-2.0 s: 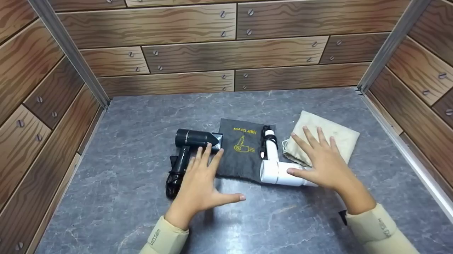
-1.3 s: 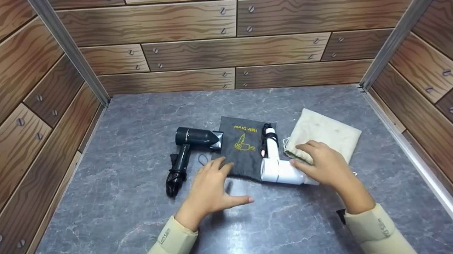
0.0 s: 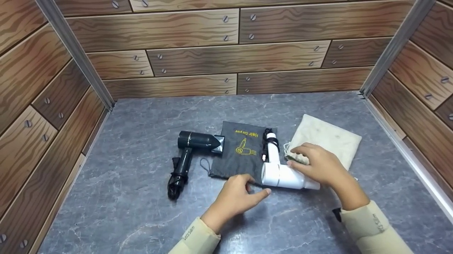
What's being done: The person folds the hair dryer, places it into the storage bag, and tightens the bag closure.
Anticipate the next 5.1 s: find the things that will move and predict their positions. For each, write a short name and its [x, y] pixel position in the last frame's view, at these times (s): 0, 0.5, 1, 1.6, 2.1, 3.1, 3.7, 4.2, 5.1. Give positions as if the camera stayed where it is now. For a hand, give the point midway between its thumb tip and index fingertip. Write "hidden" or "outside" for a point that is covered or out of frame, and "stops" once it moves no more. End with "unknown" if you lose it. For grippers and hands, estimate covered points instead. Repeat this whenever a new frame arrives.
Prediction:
left hand: [269, 189] [272, 195] [279, 194] [278, 190] [279, 186] [277, 186] [277, 184] [275, 183] [276, 190]
right hand: [294, 159] [289, 151] [285, 146] [278, 146] [277, 145] [276, 144] [276, 147] [273, 149] [279, 151]

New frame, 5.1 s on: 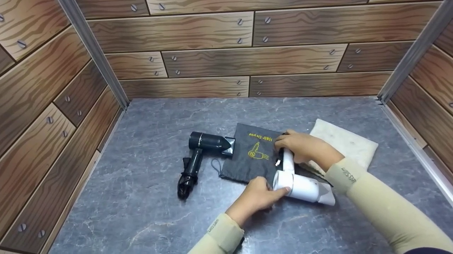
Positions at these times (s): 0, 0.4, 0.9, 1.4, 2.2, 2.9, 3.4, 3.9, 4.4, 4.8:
white folding hair dryer: [295, 181] [293, 184] [289, 183] [282, 175] [273, 175] [275, 177] [274, 178] [270, 173] [265, 169] [264, 169]
left hand: [287, 195] [284, 193] [281, 185] [276, 168] [266, 161] [267, 163] [268, 163] [262, 155] [258, 152] [256, 152]
right hand: [290, 156] [293, 158] [296, 159] [297, 159] [299, 166] [304, 170] [303, 171] [298, 167] [293, 168] [293, 169]

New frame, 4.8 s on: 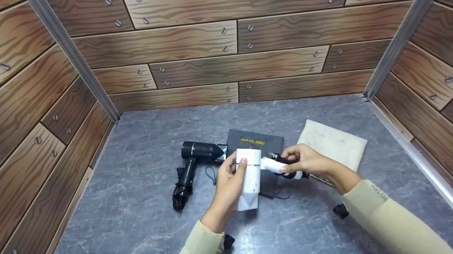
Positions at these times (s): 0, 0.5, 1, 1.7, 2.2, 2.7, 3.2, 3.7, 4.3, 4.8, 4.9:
white folding hair dryer: [258, 174] [257, 173] [256, 174] [258, 171] [256, 171] [258, 172] [262, 171] [264, 165] [265, 166] [269, 167] [269, 167]
left hand: [248, 157] [247, 158] [245, 157] [241, 154] [236, 155] [241, 154] [252, 157] [263, 166] [268, 172] stops
right hand: [286, 171] [285, 171] [284, 171] [282, 167] [278, 166] [278, 168] [282, 167] [284, 163] [287, 166] [293, 169] [294, 169]

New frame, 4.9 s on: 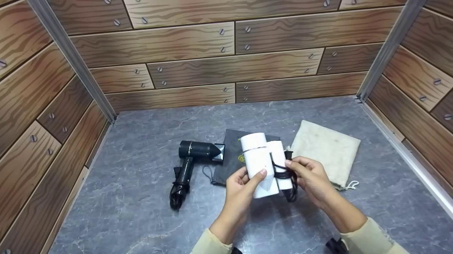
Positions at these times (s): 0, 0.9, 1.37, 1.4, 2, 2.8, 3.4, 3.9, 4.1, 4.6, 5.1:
white folding hair dryer: [265, 165] [267, 169] [268, 170] [268, 170] [271, 173] [273, 176] [274, 177] [280, 181] [283, 184] [288, 186] [293, 192]
left hand: [268, 171] [268, 173] [268, 174] [268, 174] [271, 176] [274, 178] [274, 178] [280, 182] [284, 184] [288, 185] [292, 189]
right hand: [290, 167] [302, 156] [311, 149] [312, 148] [313, 156] [315, 171] [316, 175] [316, 165] [316, 161] [316, 156] [314, 155]

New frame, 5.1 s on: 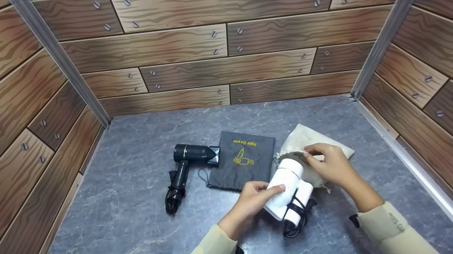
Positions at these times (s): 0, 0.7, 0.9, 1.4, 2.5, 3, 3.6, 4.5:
white folding hair dryer: [289, 193] [288, 189] [290, 191] [294, 195] [287, 186] [281, 179] [283, 182] [285, 185]
beige drawstring storage bag: [314, 155] [310, 156] [310, 157] [310, 158] [302, 155] [291, 152] [297, 156] [300, 150]
left hand: [288, 190] [287, 187] [289, 189] [292, 193] [284, 184] [278, 178] stops
right hand: [308, 155] [303, 164] [302, 164] [303, 162] [309, 175] [313, 177] [302, 177] [292, 173]

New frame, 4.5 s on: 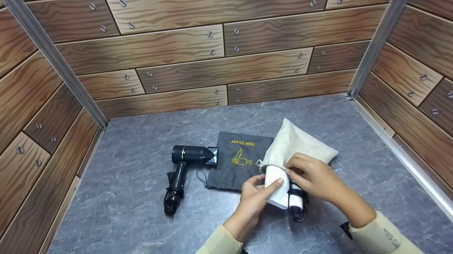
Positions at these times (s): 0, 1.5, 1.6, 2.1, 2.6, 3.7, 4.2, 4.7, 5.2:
white folding hair dryer: [284, 184] [279, 179] [280, 179] [275, 178] [276, 179] [272, 171] [272, 170] [275, 168] [270, 173]
beige drawstring storage bag: [297, 150] [282, 154] [280, 154] [280, 155] [283, 163] [283, 167] [282, 166] [280, 162] [276, 163]
left hand: [280, 180] [270, 177] [269, 177] [263, 175] [268, 178] [261, 169] [262, 170] [261, 170] [239, 161]
right hand: [290, 173] [301, 188] [303, 188] [300, 194] [296, 205] [288, 214] [275, 213] [288, 206] [303, 187]

